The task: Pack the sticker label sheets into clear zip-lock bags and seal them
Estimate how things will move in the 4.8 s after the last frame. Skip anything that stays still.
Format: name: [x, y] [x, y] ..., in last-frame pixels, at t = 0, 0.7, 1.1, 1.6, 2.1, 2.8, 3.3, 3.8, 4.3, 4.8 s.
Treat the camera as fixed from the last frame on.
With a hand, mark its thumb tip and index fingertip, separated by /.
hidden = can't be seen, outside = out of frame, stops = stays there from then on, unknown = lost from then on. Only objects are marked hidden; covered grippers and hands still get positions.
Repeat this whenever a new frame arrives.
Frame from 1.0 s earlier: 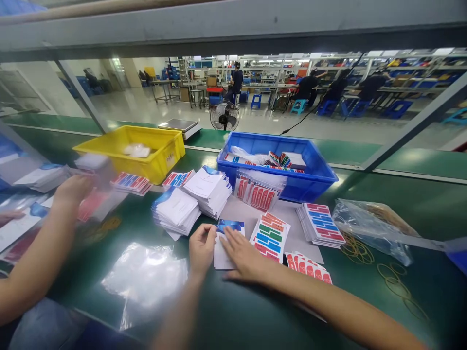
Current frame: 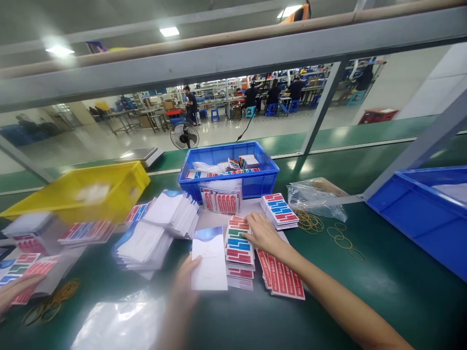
white and blue instruction leaflet: [209, 260] [203, 256] [238, 279] [231, 272] [242, 278] [261, 326] [261, 342] [259, 334] [263, 325] [261, 326]
multicolored sticker sheet: [240, 240] [241, 241] [232, 273] [224, 270] [234, 274] [256, 328] [259, 346] [260, 337] [263, 330] [261, 330]
red sticker sheet: [286, 277] [286, 277] [286, 277] [282, 272] [285, 270] [258, 330] [261, 346] [260, 338] stops
clear zip-lock bag: [120, 328] [120, 328] [120, 328] [120, 328] [120, 328] [120, 328] [120, 328] [123, 334] [133, 324] [134, 323]
left hand: [202, 255]/[202, 244] [196, 250]/[197, 243] [224, 262]/[230, 258] [221, 265]/[219, 254] [231, 267]/[232, 261] [244, 339]/[254, 341] [253, 346]/[248, 339] outside [162, 332]/[161, 347] [171, 314]/[167, 328]
right hand: [244, 232]/[245, 224] [250, 224]/[252, 231] [238, 246]/[238, 251] [290, 301]/[282, 272] [302, 267]/[289, 250] [281, 325]/[273, 283] [259, 348]/[247, 346] [264, 349]/[252, 336] [268, 333]/[261, 311] [271, 324]/[268, 294]

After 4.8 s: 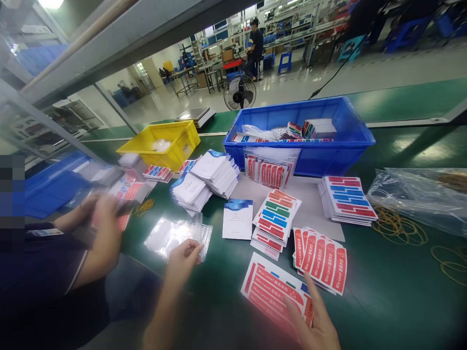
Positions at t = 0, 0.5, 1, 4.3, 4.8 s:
white and blue instruction leaflet: [279, 292] [271, 296] [274, 301] hidden [302, 309]
multicolored sticker sheet: [278, 294] [270, 298] [273, 303] hidden hidden
red sticker sheet: [276, 298] [272, 310] [277, 315] hidden [297, 313]
clear zip-lock bag: [181, 239] [265, 273] [266, 270] [215, 249] [243, 264]
left hand: [204, 245]/[200, 252] [273, 309]/[269, 315] [274, 303]/[262, 307] [228, 253]/[230, 259] [263, 280]/[269, 283]
right hand: [290, 296]/[297, 273] [278, 306]/[267, 298] [280, 303]/[273, 309] unknown

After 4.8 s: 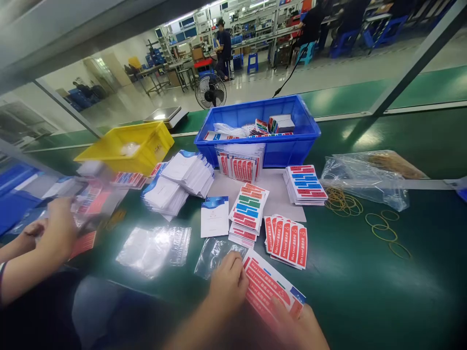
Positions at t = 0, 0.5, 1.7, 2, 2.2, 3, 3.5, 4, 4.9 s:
white and blue instruction leaflet: [272, 289] [272, 294] [274, 301] [275, 301] [274, 301] [265, 290] [250, 276] hidden hidden
red sticker sheet: [268, 293] [269, 298] [271, 307] [271, 306] [271, 306] [261, 297] [249, 282] [243, 270] [254, 275]
clear zip-lock bag: [219, 260] [218, 264] [222, 264] [223, 263] [222, 264] [223, 260] [232, 267] [243, 268] [254, 270]
left hand: [238, 270]/[244, 272] [241, 273]/[247, 274] [248, 276]/[252, 281] [250, 276]/[255, 280] [250, 274]/[255, 278] [244, 276]/[245, 284] [245, 274]/[245, 283] [252, 271]/[252, 255] [244, 253]/[240, 259]
right hand: [272, 293]/[263, 290] [276, 299]/[264, 293] [279, 314]/[271, 305] [280, 316]/[274, 306] [278, 315]/[274, 307] [268, 299]/[263, 292] [262, 291]/[259, 282] [257, 269]/[260, 277] [261, 251]/[262, 261]

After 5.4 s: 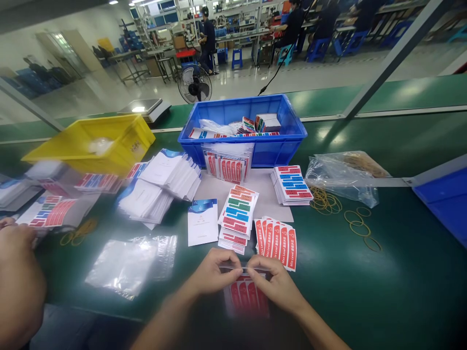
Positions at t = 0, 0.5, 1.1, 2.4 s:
red sticker sheet: [246, 295] [245, 295] [243, 296] [228, 164]
clear zip-lock bag: [246, 290] [245, 290] [243, 292] [229, 162]
left hand: [240, 271]/[239, 274] [242, 269]/[241, 272] [241, 268]/[241, 271] [187, 227]/[195, 228]
right hand: [248, 268]/[249, 278] [247, 268]/[247, 274] [247, 266]/[245, 272] [241, 163]/[241, 158]

